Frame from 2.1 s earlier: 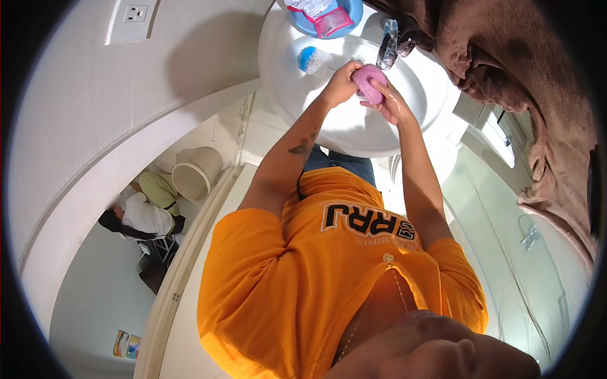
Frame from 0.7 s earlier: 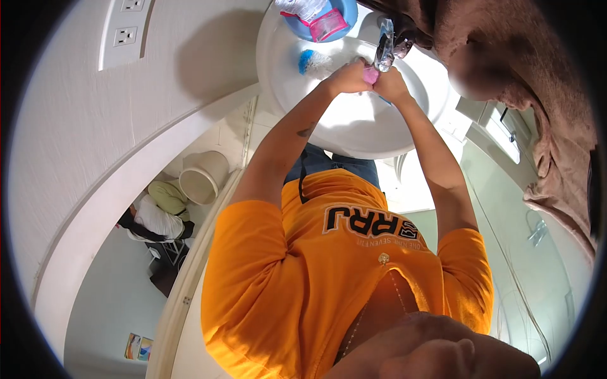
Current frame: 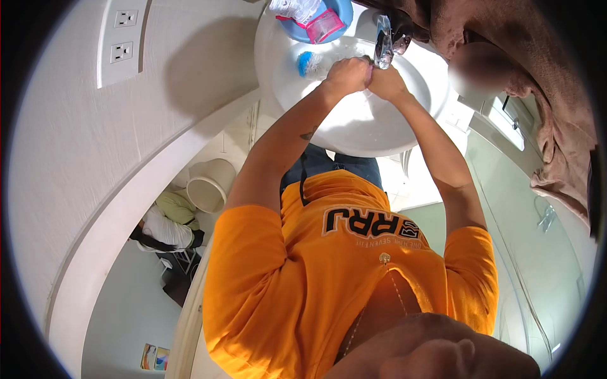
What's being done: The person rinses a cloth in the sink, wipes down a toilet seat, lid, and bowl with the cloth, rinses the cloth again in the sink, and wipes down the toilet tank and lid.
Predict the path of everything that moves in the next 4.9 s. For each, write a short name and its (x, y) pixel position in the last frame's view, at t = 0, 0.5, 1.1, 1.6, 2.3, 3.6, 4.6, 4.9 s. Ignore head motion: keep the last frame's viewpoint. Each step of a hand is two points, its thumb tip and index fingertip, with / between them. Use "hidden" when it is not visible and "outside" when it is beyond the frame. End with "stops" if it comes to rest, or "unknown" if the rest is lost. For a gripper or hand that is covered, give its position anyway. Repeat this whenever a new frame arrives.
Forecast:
pink cloth: (368, 73) (342, 91) (367, 62) (398, 127) (471, 135) (453, 118) (444, 109) (442, 106)
blue and white toilet brush: (322, 69) (354, 80) (385, 115) (383, 122) stops
left hand: (365, 74)/(365, 65) (339, 100)/(334, 87) (374, 77)/(380, 56) (397, 126)/(398, 116) (421, 116)/(426, 101) (407, 98)/(408, 89) (414, 89)/(409, 81) (423, 89)/(420, 78)
right hand: (366, 73)/(370, 70) (385, 94)/(389, 75) (413, 149)/(412, 135) (397, 141)/(389, 127) (471, 133)/(477, 137) (455, 121)/(459, 117) (458, 109)/(461, 109) (446, 108)/(447, 107)

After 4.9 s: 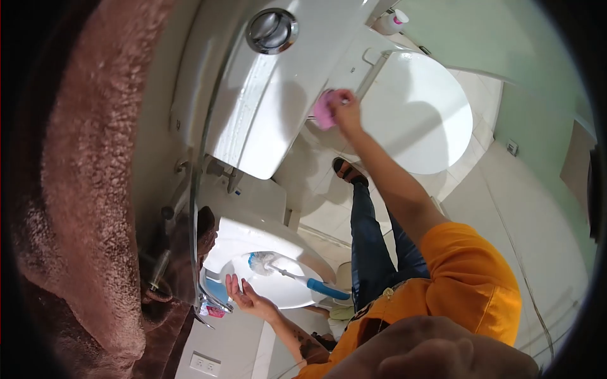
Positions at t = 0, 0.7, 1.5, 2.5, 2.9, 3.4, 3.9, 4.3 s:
pink cloth: (326, 108) (329, 75) (369, 26) (300, 152) (371, 23) outside outside outside
left hand: (244, 280)/(235, 274) (248, 280)/(241, 273) (245, 283)/(240, 277) (239, 294)/(232, 287) (237, 302)/(232, 295) (237, 313)/(233, 309) (217, 322)/(196, 330) (219, 317)/(198, 328)
right hand: (330, 101)/(331, 92) (336, 63)/(333, 56) (362, 31)/(364, 20) (303, 154)/(305, 130) outside (155, 147)/(135, 122) outside (226, 116)/(234, 112)

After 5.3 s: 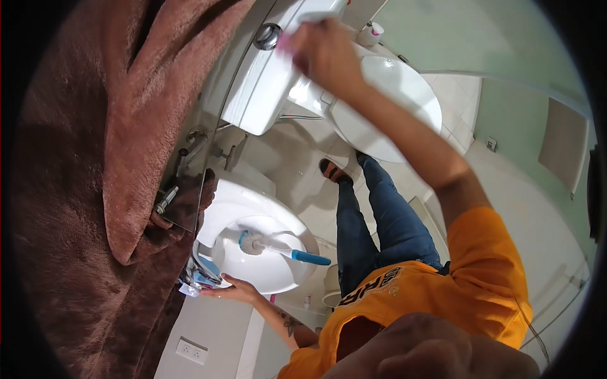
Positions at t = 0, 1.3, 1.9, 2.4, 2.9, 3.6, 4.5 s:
pink cloth: (287, 44) hidden (264, 140) (353, 48) (318, 81) hidden (351, 53)

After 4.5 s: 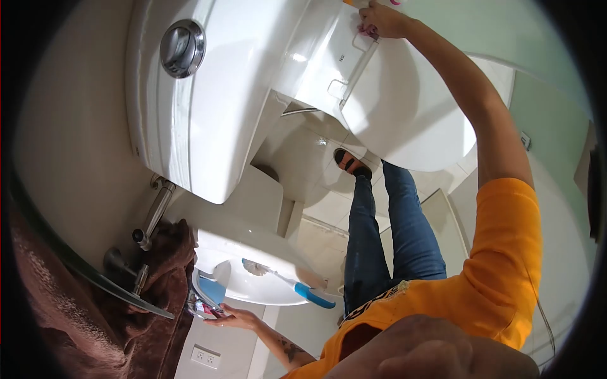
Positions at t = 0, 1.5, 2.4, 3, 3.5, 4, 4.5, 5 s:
pink cloth: (367, 29) (339, 18) (344, 29) (313, 98) (338, 77) (318, 79) (331, 167) (316, 102)
right hand: (367, 28)/(365, 24) (344, 15)/(349, 13) (345, 12)/(347, 5) (307, 95)/(303, 92) (336, 76)/(334, 68) (314, 79)/(315, 75) (332, 158)/(331, 155) (316, 113)/(308, 103)

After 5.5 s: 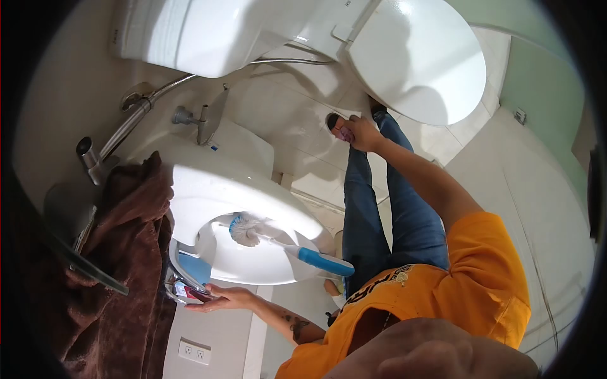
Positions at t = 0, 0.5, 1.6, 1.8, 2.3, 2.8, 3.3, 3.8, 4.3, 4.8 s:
pink cloth: (344, 131) (401, 88) (298, 53) (320, 123) (321, 64) (375, 59) (398, 51) (482, 129) (323, 328) (223, 281)
left hand: (205, 284)/(187, 303) (205, 281)/(186, 303) (204, 282)/(186, 302) (204, 282)/(186, 302) (204, 282)/(187, 303) (205, 281)/(187, 304) (205, 279)/(187, 305) (203, 284)/(186, 303) (177, 290)/(178, 281) (173, 307)/(175, 298)
right hand: (352, 132)/(347, 122) (398, 90)/(401, 78) (303, 64)/(307, 58) (315, 118)/(318, 108) (325, 71)/(331, 65) (382, 59)/(385, 52) (403, 49)/(403, 42) (486, 108)/(481, 117) (310, 339)/(289, 310) (209, 282)/(216, 275)

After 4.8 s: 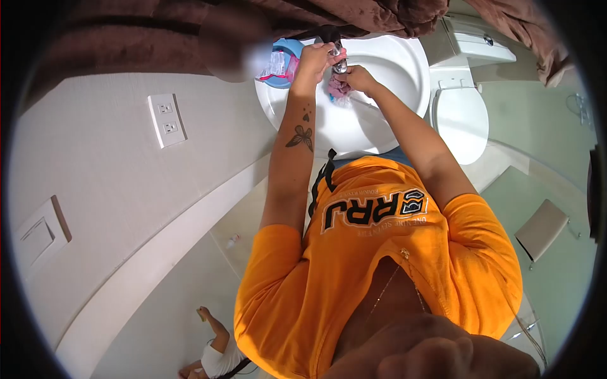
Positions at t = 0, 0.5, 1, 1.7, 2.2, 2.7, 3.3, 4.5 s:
pink cloth: (339, 87) (343, 86) (346, 83) (364, 78) (346, 88) (355, 94) (360, 83) (335, 85)
left hand: (332, 42)/(336, 44) (341, 86)/(341, 74) (334, 89)/(325, 78) (337, 94)/(330, 89) (326, 74)/(331, 72) (340, 77)/(346, 79) (350, 87)/(351, 81) (323, 72)/(336, 71)
right hand: (335, 75)/(337, 80) (343, 84)/(339, 86) (369, 69)/(366, 67) (386, 63)/(384, 61) (356, 95)/(352, 88) (369, 70)/(372, 77) (358, 82)/(345, 69) (364, 77)/(364, 70)

